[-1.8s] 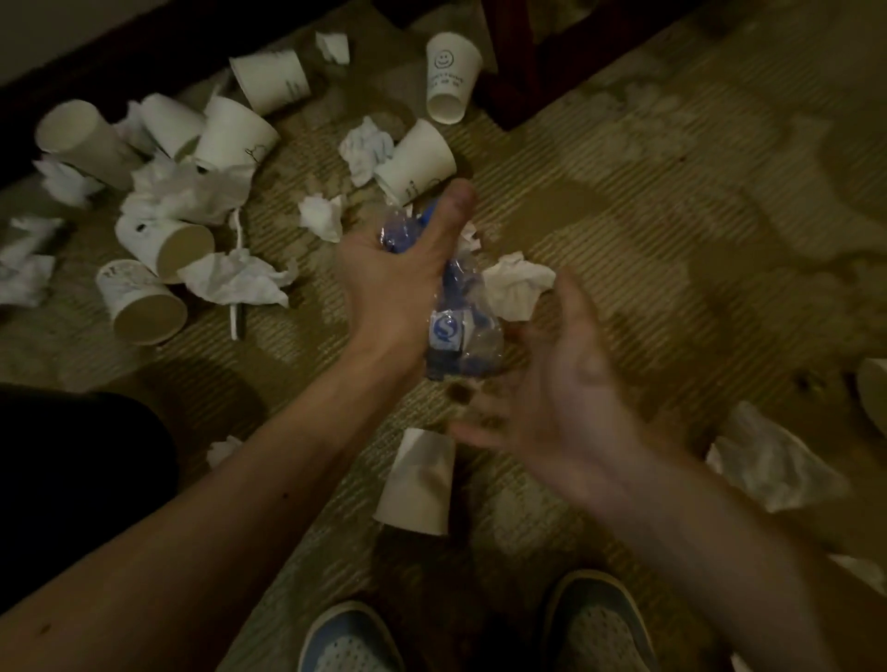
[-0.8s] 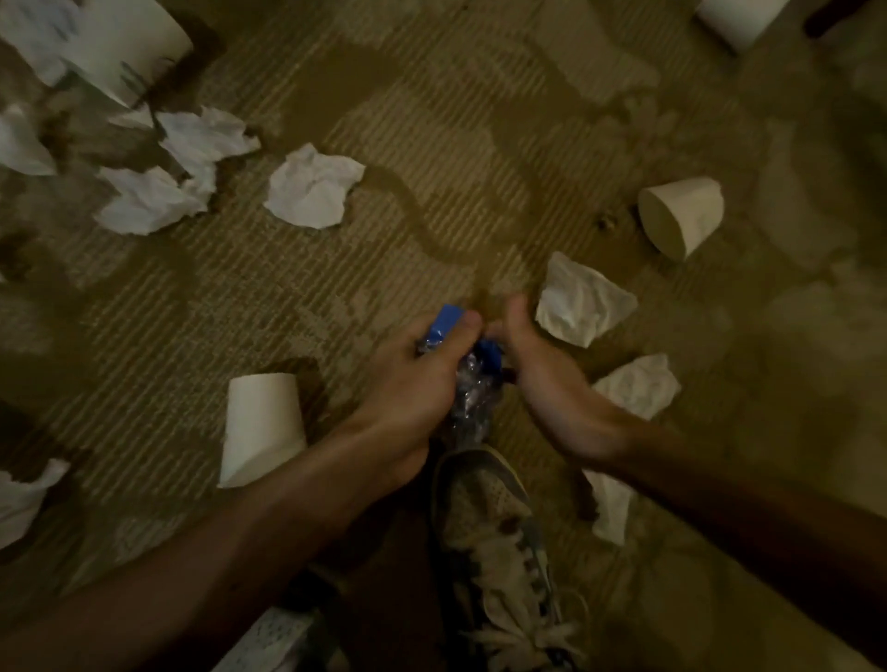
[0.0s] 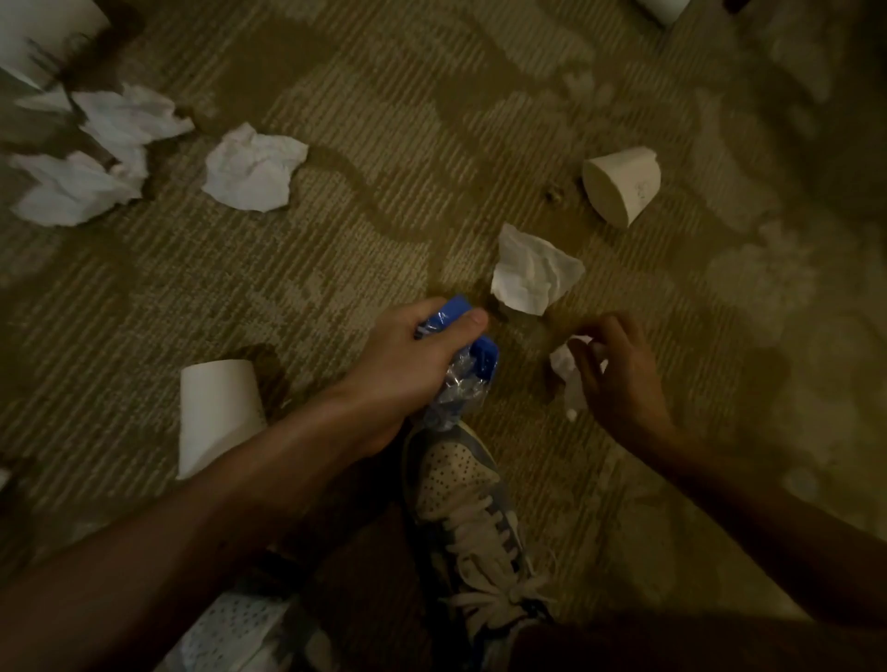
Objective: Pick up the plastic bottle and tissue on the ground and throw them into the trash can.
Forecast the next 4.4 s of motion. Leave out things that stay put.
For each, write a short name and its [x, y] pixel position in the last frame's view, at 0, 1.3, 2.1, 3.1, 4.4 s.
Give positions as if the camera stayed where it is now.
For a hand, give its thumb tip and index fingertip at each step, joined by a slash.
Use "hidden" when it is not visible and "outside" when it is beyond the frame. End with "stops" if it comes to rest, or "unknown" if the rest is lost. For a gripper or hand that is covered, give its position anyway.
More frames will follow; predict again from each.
crushed plastic bottle with blue label: [459, 360] [304, 309] [161, 311] outside hidden
crumpled white tissue: [534, 272] [426, 275] [243, 201] outside hidden
crumpled white tissue: [254, 169] [254, 169] [258, 206] hidden hidden
left hand: [478, 314]/[481, 338] [298, 246]/[321, 271] [127, 242]/[161, 258] outside unknown
right hand: [571, 346]/[574, 336] [407, 277]/[429, 267] [241, 210]/[256, 179] outside unknown

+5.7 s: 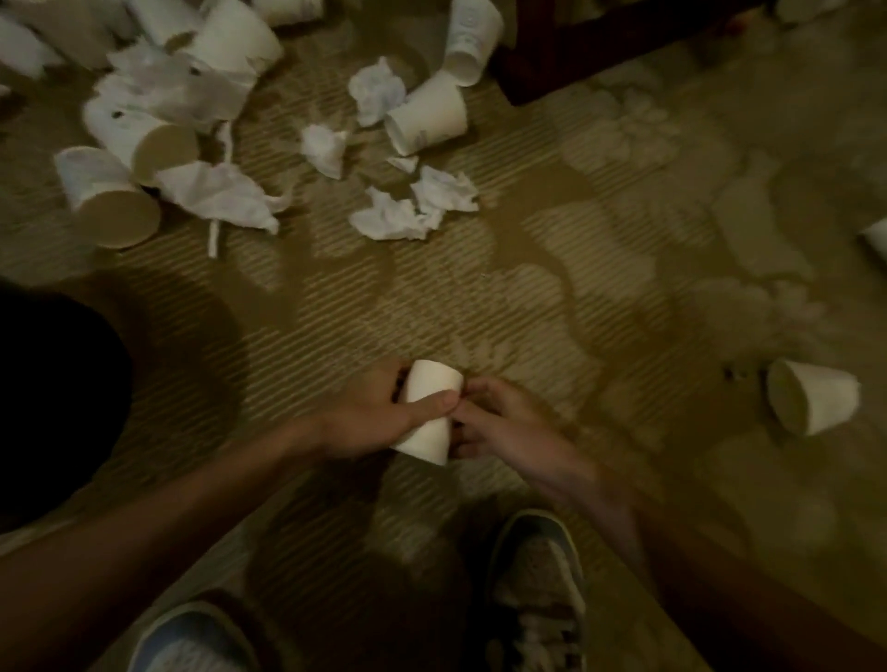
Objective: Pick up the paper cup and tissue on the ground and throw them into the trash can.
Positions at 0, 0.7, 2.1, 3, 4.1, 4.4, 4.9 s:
white paper cup with small doodle: [430, 412] [594, 385] [302, 292] [164, 276] hidden hidden outside
dented white paper cup: [812, 396] [817, 391] [358, 255] [123, 209] hidden hidden hidden
large crumpled white tissue: [222, 194] [222, 194] [222, 194] [208, 193] outside hidden outside
left hand: [459, 392]/[436, 375] [637, 366]/[601, 344] [295, 243]/[345, 261] [138, 237]/[188, 248] unknown
right hand: [443, 403]/[450, 394] [823, 380]/[875, 407] [376, 280]/[356, 269] [239, 220]/[225, 176] outside unknown

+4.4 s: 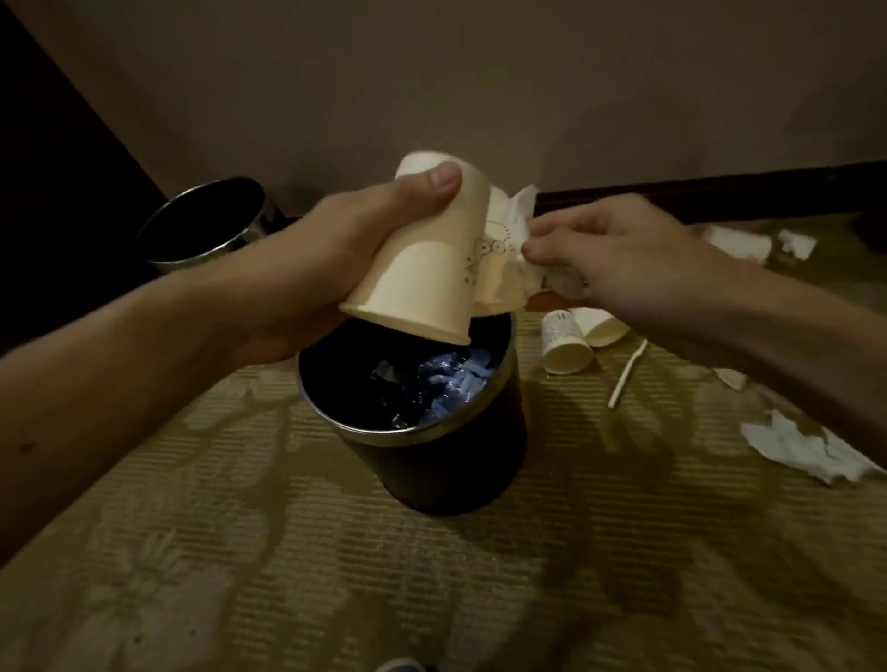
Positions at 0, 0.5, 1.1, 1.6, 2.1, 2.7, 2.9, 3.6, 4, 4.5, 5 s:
white paper cup with small doodle: [423, 249] [422, 382] [405, 404] stops
large crumpled white tissue: [529, 238] [451, 370] [462, 372] hidden hidden hidden hidden hidden hidden hidden hidden
crumpled white tissue: [790, 445] [790, 445] [790, 445] [805, 448] [802, 484] [747, 427] [752, 413] [718, 399] [688, 403] [729, 394] [725, 376]
crumpled white tissue: [848, 459] [848, 459] [848, 459] [862, 451] [830, 457] hidden hidden hidden hidden hidden hidden
small white tissue wad: [734, 365] [734, 365] [734, 365] [734, 365] [734, 365] [734, 365] [734, 365] [734, 365] [721, 380] [741, 362] [732, 357]
crumpled white tissue: [802, 334] [802, 334] [802, 334] [802, 334] [802, 334] [802, 334] [802, 334] [802, 334] [802, 334] [802, 334] [785, 343]
left hand: [458, 196]/[478, 259] [432, 348]/[429, 356] [627, 284]/[591, 305] [805, 438]/[788, 423] [809, 434]/[792, 437] [742, 374]/[766, 416] [747, 370]/[773, 394] [744, 355]/[768, 383] [690, 353]/[719, 383] [718, 324]/[743, 350] [712, 324]/[738, 342]
right hand: [522, 244]/[511, 272] [451, 360]/[460, 375] [648, 325]/[650, 334] [868, 455]/[855, 423] [843, 456]/[841, 441] [829, 384]/[802, 401] [819, 420]/[805, 393] [746, 387]/[750, 378] [722, 374]/[717, 365] [741, 342]/[743, 339] [779, 347]/[780, 333]

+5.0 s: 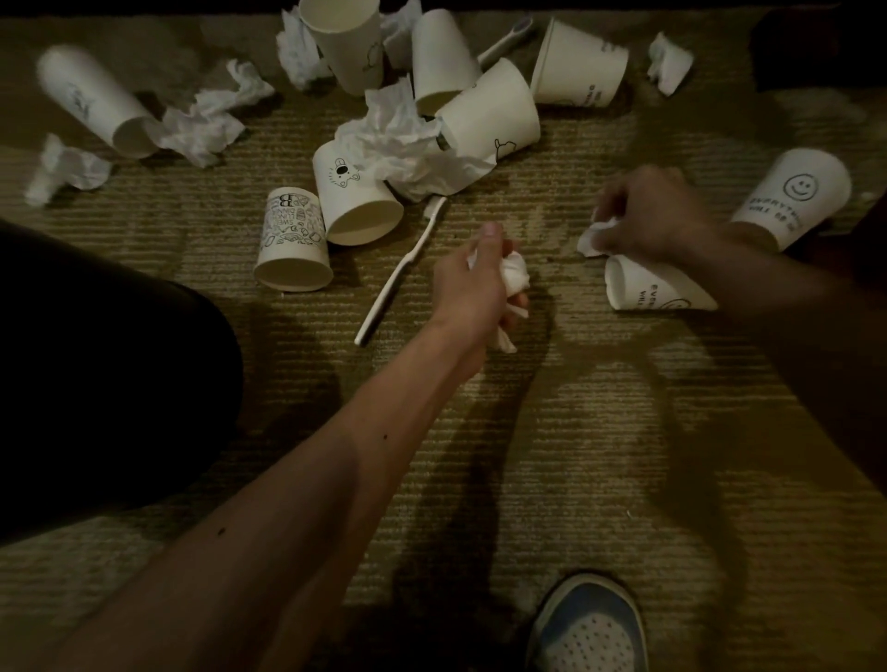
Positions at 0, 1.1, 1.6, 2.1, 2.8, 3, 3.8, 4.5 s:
crumpled white tissue: [507, 294] [359, 259] [379, 242] [392, 297] [337, 343] [371, 335] [576, 347] outside
crumpled white tissue: [599, 237] [353, 237] hidden hidden hidden hidden hidden hidden
large crumpled white tissue: [413, 150] [393, 170] [441, 226] [407, 284] [346, 345] [378, 339] [577, 351] outside
white toothbrush: [399, 272] [399, 272] hidden hidden [412, 291] [484, 271] [731, 283] outside
left hand: [488, 224]/[519, 253] [320, 193]/[363, 230] [342, 167]/[390, 200] [404, 216]/[421, 245] [356, 291]/[358, 304] [392, 247]/[393, 302] [649, 275]/[627, 264] unknown
right hand: [588, 245]/[597, 220] [378, 199]/[396, 157] [436, 186]/[430, 184] [400, 273]/[381, 291] [399, 274]/[411, 298] [471, 249]/[467, 254] [708, 266]/[688, 274] outside/[224, 52]

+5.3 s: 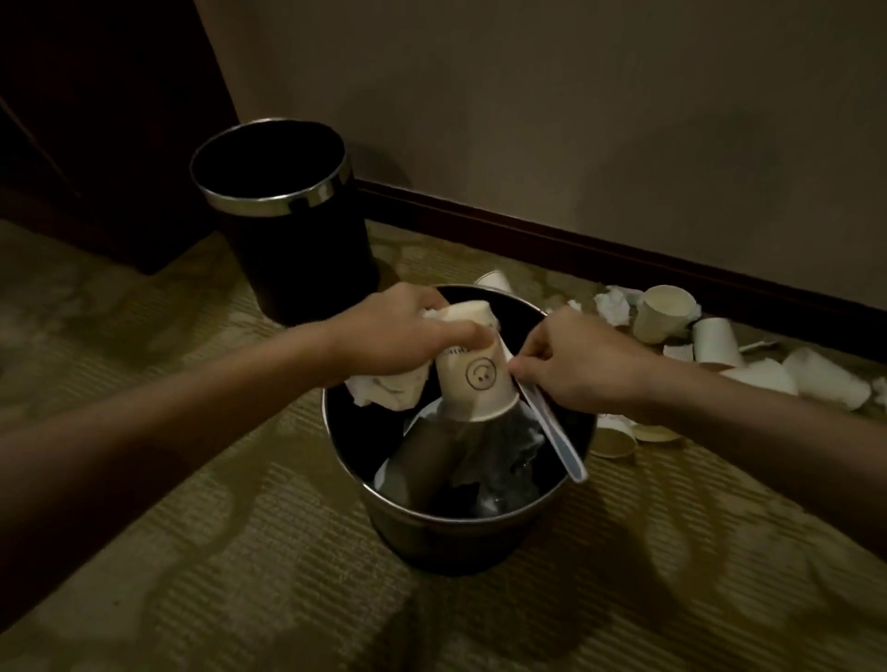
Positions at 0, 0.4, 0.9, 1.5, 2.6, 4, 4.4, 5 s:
crumpled white tissue: [388, 382] [396, 433] [397, 418] [397, 418] [397, 418] [397, 418] [397, 418] hidden
large crumpled white tissue: [388, 385] [396, 435] [397, 418] [397, 418] [397, 418] [397, 418] [397, 418] hidden
white toothbrush: [541, 409] [512, 400] [527, 392] [527, 392] [527, 392] [527, 392] [527, 392] hidden
smiley-face paper cup: [473, 362] [472, 405] [478, 400] [478, 400] [478, 400] [478, 400] [478, 400] hidden
densely patterned paper cup: [613, 436] [613, 436] [613, 436] [614, 433] [635, 469] [755, 360] [633, 301] [426, 435]
paper cup with cartoon animal: [659, 406] [659, 406] [659, 406] [659, 403] [675, 425] [815, 327] [723, 258] [514, 406]
white paper cup with line drawing: [759, 378] [759, 378] [759, 378] [759, 378] [759, 378] [825, 328] [703, 250] [532, 347]
left hand: [502, 329]/[464, 334] [481, 383]/[467, 334] [629, 313]/[584, 316] [647, 394]/[620, 370] [682, 407]/[646, 414] [828, 313]/[769, 294] [715, 253]/[648, 222] [511, 399]/[498, 359]
right hand: [500, 359]/[512, 387] [489, 362]/[510, 383] [644, 361]/[665, 381] [672, 385]/[682, 396] [690, 424]/[683, 405] [859, 321]/[854, 313] [742, 230]/[751, 198] [528, 358]/[515, 332]

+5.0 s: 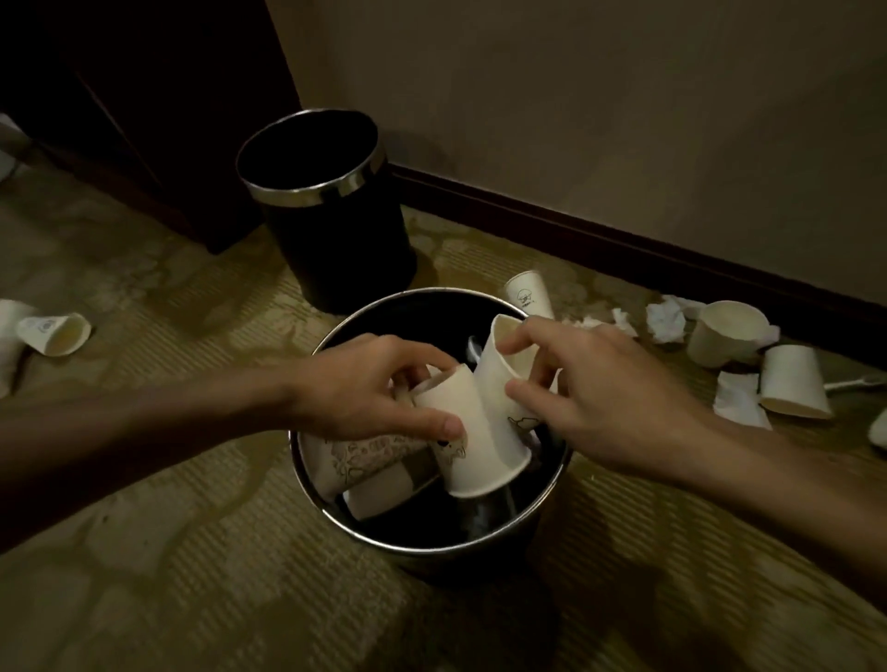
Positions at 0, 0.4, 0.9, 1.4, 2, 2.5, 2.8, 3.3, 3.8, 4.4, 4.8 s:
densely patterned paper cup: [363, 450] [386, 446] stops
paper cup with cartoon animal: [470, 431] [477, 460] stops
white paper cup with line drawing: [509, 367] [527, 394] hidden hidden hidden hidden hidden hidden hidden hidden [568, 403]
smiley-face paper cup: outside outside outside outside outside outside outside outside [883, 408] outside outside
smiley-face paper cup: outside outside outside outside outside outside outside [829, 474] [739, 449] [748, 450] [681, 374]
plain white paper cup: [793, 381] [793, 381] [793, 381] [793, 381] [793, 381] [793, 381] [793, 381] [793, 381] [793, 381] [827, 390] [804, 274]
left hand: [466, 424]/[476, 374] [488, 362]/[465, 369] outside outside outside outside/[869, 406] outside [823, 428]/[829, 455] [784, 376]/[757, 378] [822, 390]/[790, 403] [808, 296]/[766, 320]
right hand: [499, 379]/[489, 348] [514, 390]/[504, 368] outside outside outside outside outside outside outside/[854, 395] outside/[884, 407] outside/[869, 272]

